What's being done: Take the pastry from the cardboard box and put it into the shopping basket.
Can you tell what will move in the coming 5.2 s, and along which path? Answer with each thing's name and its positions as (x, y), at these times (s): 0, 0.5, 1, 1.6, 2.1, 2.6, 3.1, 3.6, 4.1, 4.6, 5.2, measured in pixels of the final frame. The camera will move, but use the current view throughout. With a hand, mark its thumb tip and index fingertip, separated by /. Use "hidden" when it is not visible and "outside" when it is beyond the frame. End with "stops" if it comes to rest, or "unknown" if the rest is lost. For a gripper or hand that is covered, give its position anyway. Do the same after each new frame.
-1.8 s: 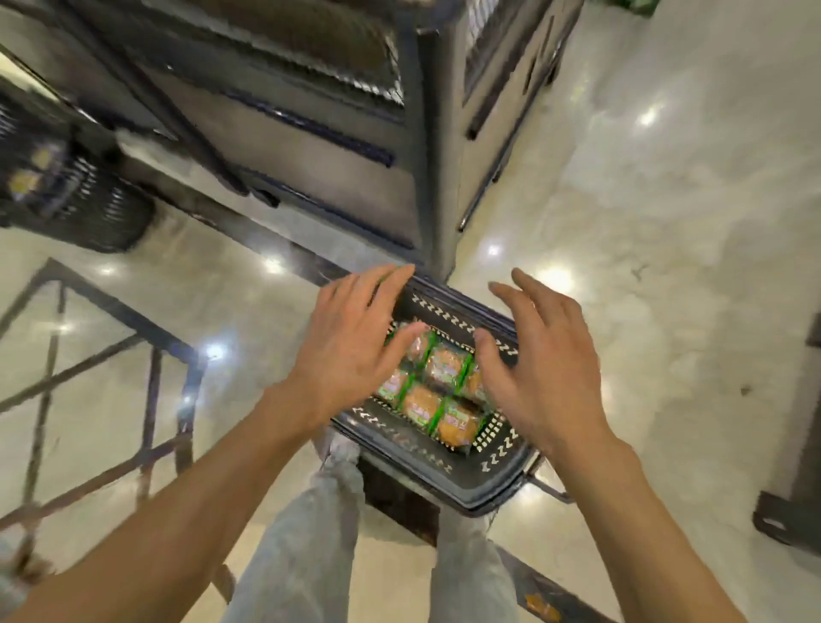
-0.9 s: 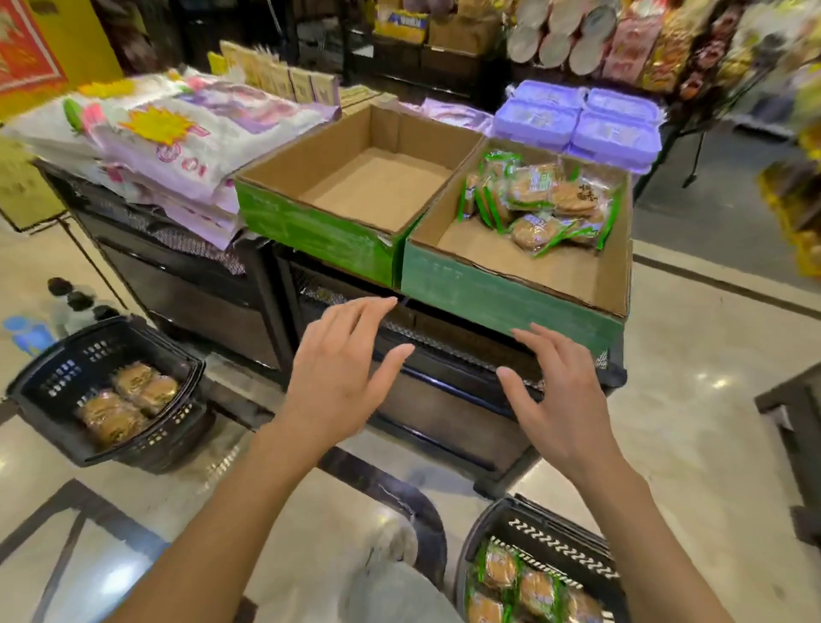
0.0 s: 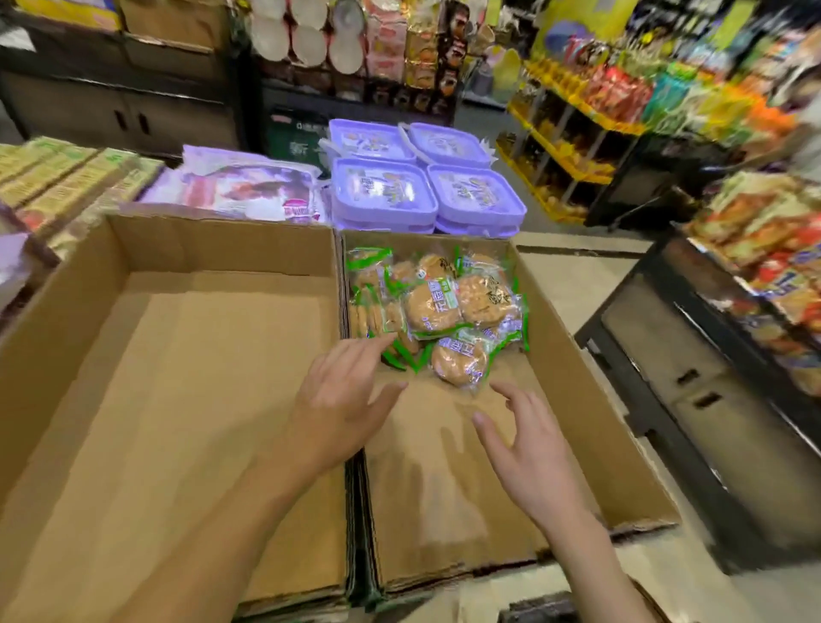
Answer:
green-edged wrapped pastry: (434, 306) (434, 306) (436, 310) (506, 327) (512, 330) (534, 334) outside outside outside outside outside
green-edged wrapped pastry: (398, 329) (398, 329) (398, 329) (411, 322) (411, 321) (442, 334) outside outside outside outside outside
left hand: (402, 377)/(387, 339) (409, 356)/(403, 313) (404, 357)/(398, 315) (429, 324)/(403, 304) (445, 337)/(413, 304) (453, 324)/(423, 334) outside outside outside outside outside
right hand: (477, 417)/(491, 387) (442, 314)/(469, 292) (435, 303)/(464, 259) (516, 320)/(531, 318) (527, 326)/(540, 323) (551, 335)/(567, 326) outside outside outside outside outside

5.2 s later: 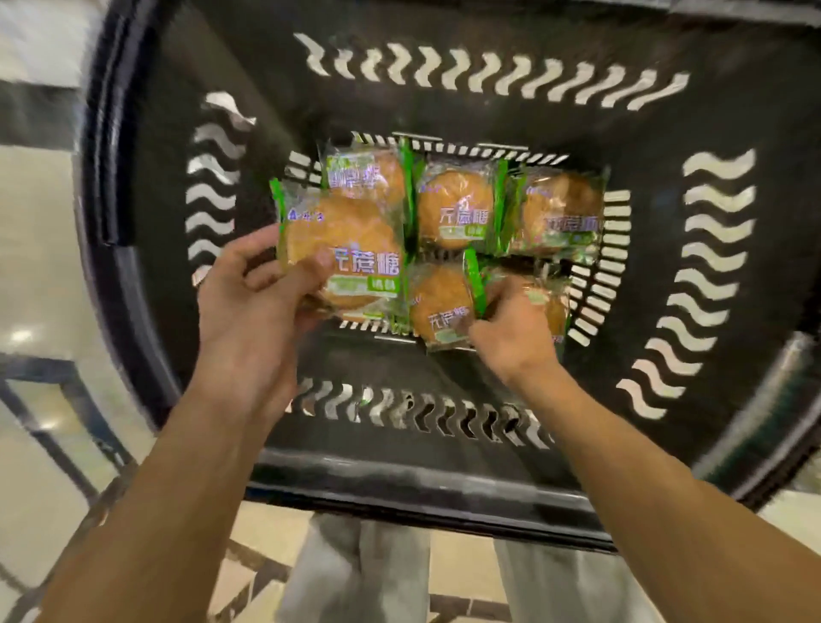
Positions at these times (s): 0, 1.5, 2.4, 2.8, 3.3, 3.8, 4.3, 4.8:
green-edged wrapped pastry: (445, 304) (429, 300) stops
green-edged wrapped pastry: (343, 251) (459, 202) (465, 193) (460, 198) stops
left hand: (329, 254)/(297, 233) (457, 206)/(412, 178) (440, 246)/(482, 157) unknown
right hand: (454, 319)/(481, 299) (560, 266)/(579, 207) (578, 266)/(603, 189) unknown

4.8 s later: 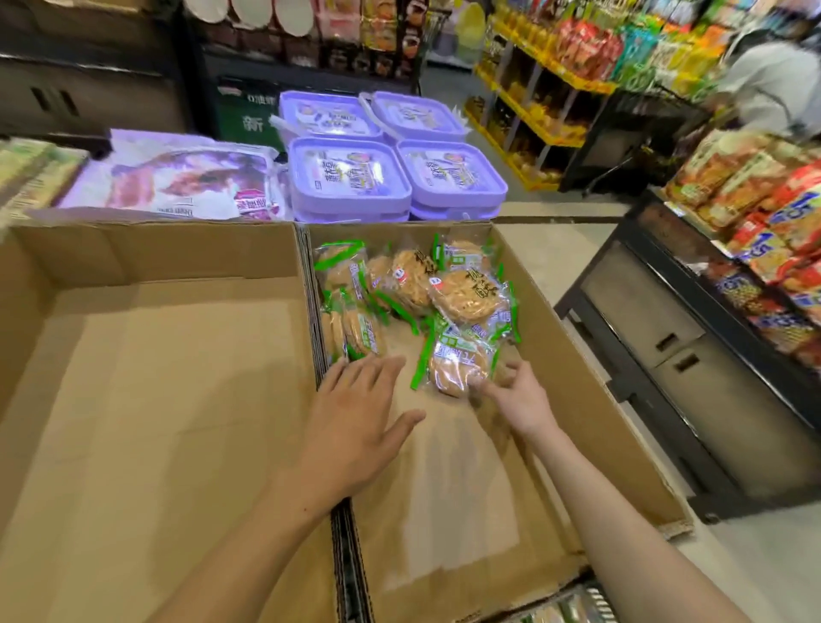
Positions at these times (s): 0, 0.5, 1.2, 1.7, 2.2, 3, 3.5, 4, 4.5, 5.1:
green-edged wrapped pastry: (458, 362) (455, 373) (465, 375) (520, 383) outside outside outside outside outside outside
green-edged wrapped pastry: (362, 331) (369, 347) (385, 359) (422, 366) outside outside outside outside outside outside
left hand: (418, 406)/(398, 364) (392, 325)/(372, 281) (390, 378)/(381, 322) (454, 393)/(404, 355) outside outside outside outside outside outside
right hand: (472, 382)/(503, 367) (459, 375)/(487, 355) (461, 360)/(475, 339) (523, 391)/(535, 360) outside outside outside outside outside outside

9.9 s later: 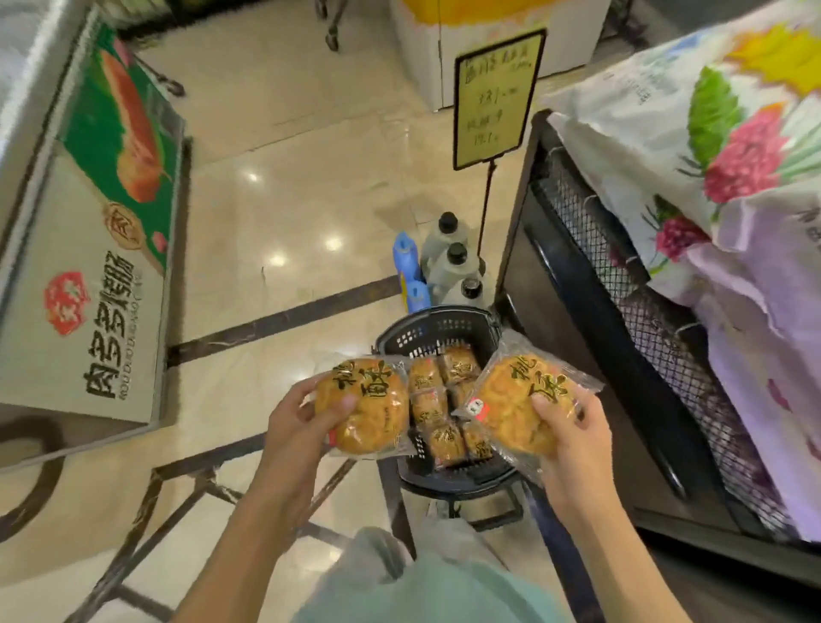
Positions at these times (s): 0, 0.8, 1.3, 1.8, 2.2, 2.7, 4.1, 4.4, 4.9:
clear-wrapped pastry with black lettering: (526, 402) (471, 426) (479, 436) (485, 432) (484, 431) (485, 432) hidden hidden hidden
clear-wrapped pastry with black lettering: (364, 406) (473, 341) (446, 381) (445, 394) (441, 411) (445, 446) hidden hidden hidden
left hand: (356, 397)/(341, 375) (477, 337)/(478, 328) (448, 376)/(456, 367) (448, 391)/(460, 382) (443, 413)/(458, 406) (450, 446)/(472, 444) (479, 596)/(534, 603) outside unknown
right hand: (533, 399)/(548, 383) (472, 421)/(478, 426) (473, 433)/(473, 434) (473, 429)/(475, 431) (475, 432)/(481, 441) (469, 472)/(495, 469) outside outside unknown

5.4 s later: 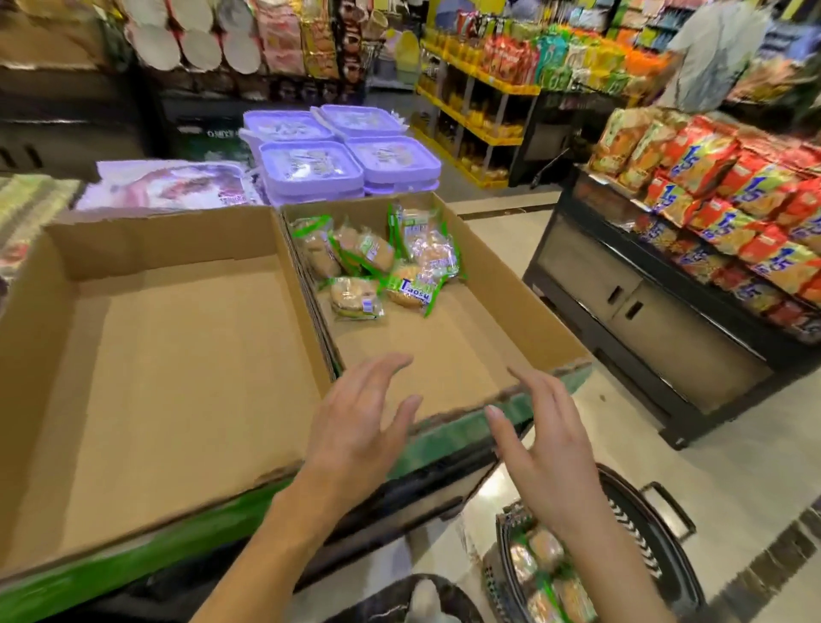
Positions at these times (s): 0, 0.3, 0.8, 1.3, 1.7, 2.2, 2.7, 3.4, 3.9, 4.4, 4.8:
green Taosu pastry packet: (413, 288) (413, 288) (408, 285) (424, 281) (437, 266) (506, 299) outside outside outside (671, 528) (603, 572)
green Taosu pastry packet: (355, 298) (355, 298) (361, 297) (349, 301) (355, 286) (425, 317) (659, 522) outside (736, 547) (637, 557) (574, 592)
left hand: (416, 394)/(408, 357) (405, 309)/(394, 281) (385, 294)/(369, 268) (385, 306)/(357, 274) (358, 259)/(355, 262) (397, 272)/(415, 290) (697, 537)/(680, 497) outside (781, 549)/(745, 532) (654, 544)/(642, 544) (586, 572)/(576, 573)
right hand: (493, 407)/(505, 366) (437, 297)/(442, 271) (405, 293)/(419, 265) (420, 286)/(425, 261) (432, 272)/(439, 250) (496, 310)/(510, 278) outside outside outside (679, 532)/(654, 510) (603, 571)/(586, 560)

